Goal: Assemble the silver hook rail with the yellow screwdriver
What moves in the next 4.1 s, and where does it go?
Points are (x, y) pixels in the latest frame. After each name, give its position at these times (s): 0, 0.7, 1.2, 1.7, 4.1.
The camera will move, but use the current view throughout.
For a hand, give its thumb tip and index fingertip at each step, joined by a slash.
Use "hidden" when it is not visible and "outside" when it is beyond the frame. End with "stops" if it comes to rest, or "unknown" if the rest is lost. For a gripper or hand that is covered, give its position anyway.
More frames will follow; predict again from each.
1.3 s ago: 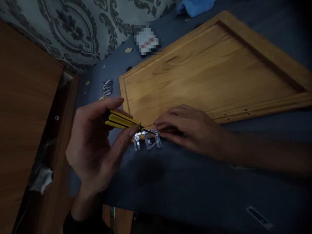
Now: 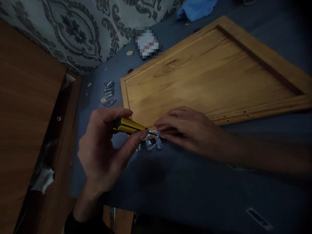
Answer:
left hand: (148, 131)/(133, 107) (144, 131)/(144, 98) (137, 127)/(125, 101) (142, 127)/(134, 103) (146, 133)/(143, 115)

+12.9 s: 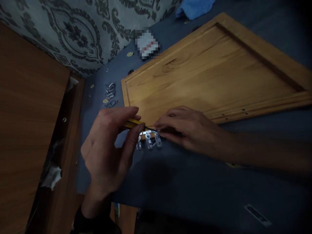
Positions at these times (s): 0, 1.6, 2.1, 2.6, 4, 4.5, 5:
left hand: (138, 128)/(147, 109) (137, 128)/(131, 100) unknown

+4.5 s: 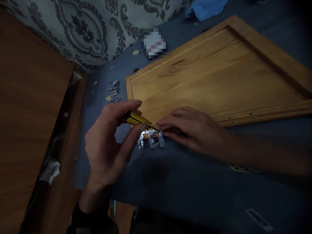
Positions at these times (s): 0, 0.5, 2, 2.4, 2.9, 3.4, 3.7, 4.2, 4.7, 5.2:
yellow and black screwdriver: (140, 120) (141, 121) (128, 113) (134, 118) (133, 119) (133, 119) (133, 119) (131, 120) (129, 86) (159, 93)
left hand: (144, 125)/(148, 98) (148, 125)/(147, 100) (126, 109)/(114, 105) (132, 114)/(126, 114) (156, 140)/(148, 122) (167, 150)/(156, 122) (169, 150)/(157, 124) (170, 148)/(155, 130) stops
right hand: (164, 130)/(156, 128) (164, 130)/(157, 130) (165, 130)/(156, 128) (164, 129)/(157, 129) (165, 130)/(155, 129) (165, 131)/(153, 129) (165, 130)/(154, 130) (128, 115)/(131, 115) (123, 92)/(128, 91) (147, 96)/(151, 96)

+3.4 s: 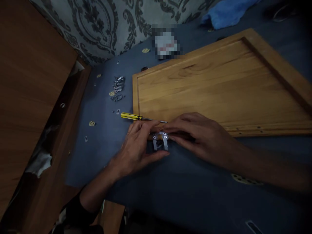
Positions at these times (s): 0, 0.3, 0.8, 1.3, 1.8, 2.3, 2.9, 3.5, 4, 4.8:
yellow and black screwdriver: (137, 118) (137, 118) (135, 119) (141, 82) (180, 93) (172, 104) (169, 106) (169, 107) (167, 110) (168, 113)
left hand: (171, 153)/(163, 123) (172, 154)/(163, 126) (173, 152)/(160, 132) (173, 152)/(160, 135) (172, 151)/(160, 133) stops
right hand: (170, 134)/(158, 131) (170, 133)/(159, 131) (133, 113)/(136, 113) (133, 88)/(139, 87) (167, 95)/(167, 96) (161, 105)/(162, 105) (159, 113)/(165, 112) (158, 114)/(162, 114) (151, 120)/(169, 118) (152, 121)/(166, 122)

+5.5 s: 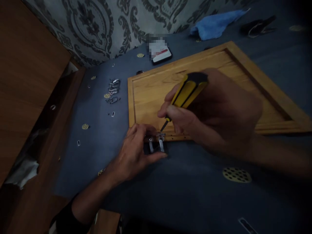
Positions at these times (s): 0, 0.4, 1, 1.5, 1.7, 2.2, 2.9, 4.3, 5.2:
yellow and black screwdriver: (181, 99) (173, 105) (171, 110) (170, 112) (164, 115) (160, 122) (165, 116) (163, 120) (162, 125)
right hand: (161, 107)/(174, 112) (156, 114)/(169, 114) (158, 116)/(166, 115) (157, 119)/(169, 120) (153, 123)/(178, 127) (152, 128)/(162, 128) (150, 121)/(168, 119) (152, 125)/(165, 125) (148, 135)/(167, 129)

